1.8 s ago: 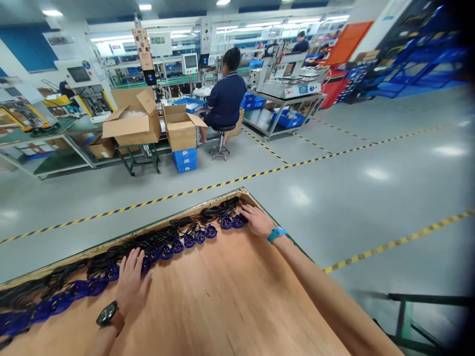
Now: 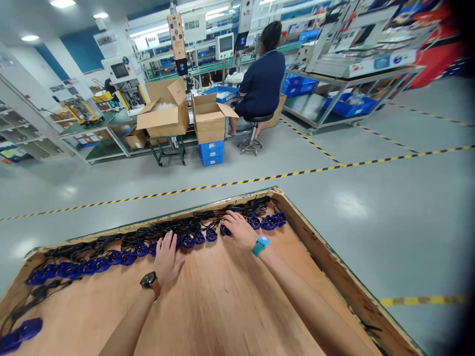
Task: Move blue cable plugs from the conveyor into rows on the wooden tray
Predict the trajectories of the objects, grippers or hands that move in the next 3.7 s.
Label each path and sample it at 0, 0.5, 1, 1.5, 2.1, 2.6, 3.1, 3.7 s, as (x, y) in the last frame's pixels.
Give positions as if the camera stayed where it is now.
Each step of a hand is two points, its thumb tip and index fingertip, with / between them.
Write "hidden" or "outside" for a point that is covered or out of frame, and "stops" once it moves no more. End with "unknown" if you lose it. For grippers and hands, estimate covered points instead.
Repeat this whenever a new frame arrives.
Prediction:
left hand: (182, 256)/(177, 234) (183, 257)/(178, 235) (185, 257)/(178, 234) (182, 259)/(180, 238) (181, 255)/(176, 235) (173, 255)/(167, 238) (172, 252)/(168, 237) (160, 259)/(150, 242)
right hand: (226, 237)/(221, 224) (214, 237)/(207, 226) (201, 241)/(196, 232) (192, 244)/(188, 230) (187, 244)/(186, 230) (176, 247)/(172, 237) (176, 246)/(174, 236) (161, 257)/(156, 243)

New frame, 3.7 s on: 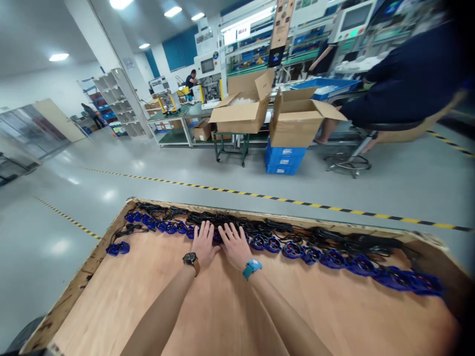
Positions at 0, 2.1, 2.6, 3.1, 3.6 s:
right hand: (222, 244)/(219, 228) outside unknown

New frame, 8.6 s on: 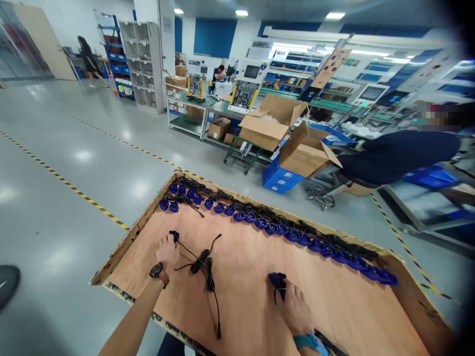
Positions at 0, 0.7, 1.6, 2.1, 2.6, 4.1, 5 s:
bunch of blue plugs with black cables: hidden (174, 242) (185, 207) (189, 206) stops
bunch of blue plugs with black cables: (280, 286) (283, 293) (283, 293) (283, 293) (283, 293) (208, 246) (207, 243)
right hand: (279, 285)/(282, 281) (211, 261)/(201, 254) (193, 202)/(192, 194) (196, 204)/(194, 196) (219, 243)/(216, 232) (243, 249)/(235, 238) (226, 223)/(221, 216)

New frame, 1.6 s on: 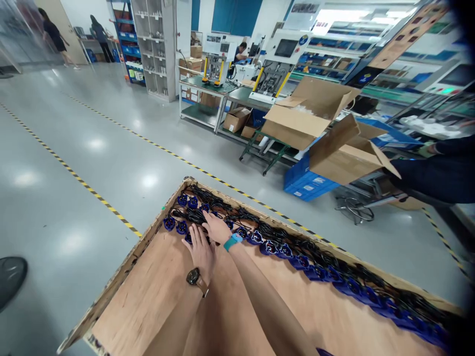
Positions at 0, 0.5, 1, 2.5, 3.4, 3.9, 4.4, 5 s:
bunch of blue plugs with black cables: outside outside outside (220, 284) (219, 279) (214, 245) (225, 254) (218, 244)
left hand: (209, 241)/(200, 227) (207, 243)/(200, 225) (213, 238)/(201, 221) (229, 284)/(217, 280) (228, 306)/(226, 280) (233, 262)/(226, 242) (233, 263)/(224, 242) (200, 251)/(198, 234)
right hand: (204, 223)/(203, 211) (208, 227)/(205, 215) (240, 294)/(235, 277) (272, 303)/(261, 285) (248, 259)/(240, 246) (220, 235)/(217, 226) (243, 250)/(237, 243) (226, 259)/(225, 245)

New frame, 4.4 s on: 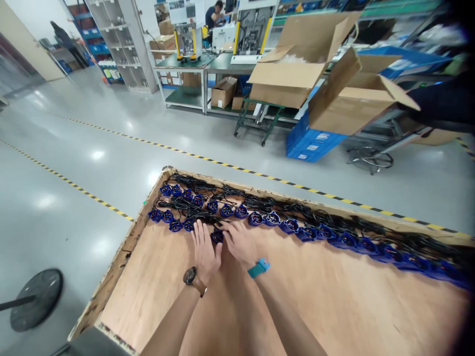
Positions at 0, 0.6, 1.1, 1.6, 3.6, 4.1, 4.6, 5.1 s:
bunch of blue plugs with black cables: (215, 234) (207, 227) (217, 228) (219, 229) hidden hidden hidden hidden
left hand: (218, 242)/(205, 224) (187, 237)/(179, 222) (186, 232)/(184, 214) (185, 230)/(185, 214) unknown
right hand: (226, 228)/(221, 223) (209, 239)/(208, 227) (196, 245)/(197, 228) (188, 236)/(189, 219) unknown

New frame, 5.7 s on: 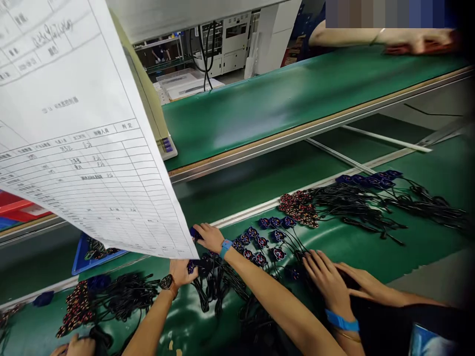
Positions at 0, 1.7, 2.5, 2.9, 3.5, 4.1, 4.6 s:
bunch of blue plugs with black cables: (193, 267) outside hidden hidden hidden hidden hidden

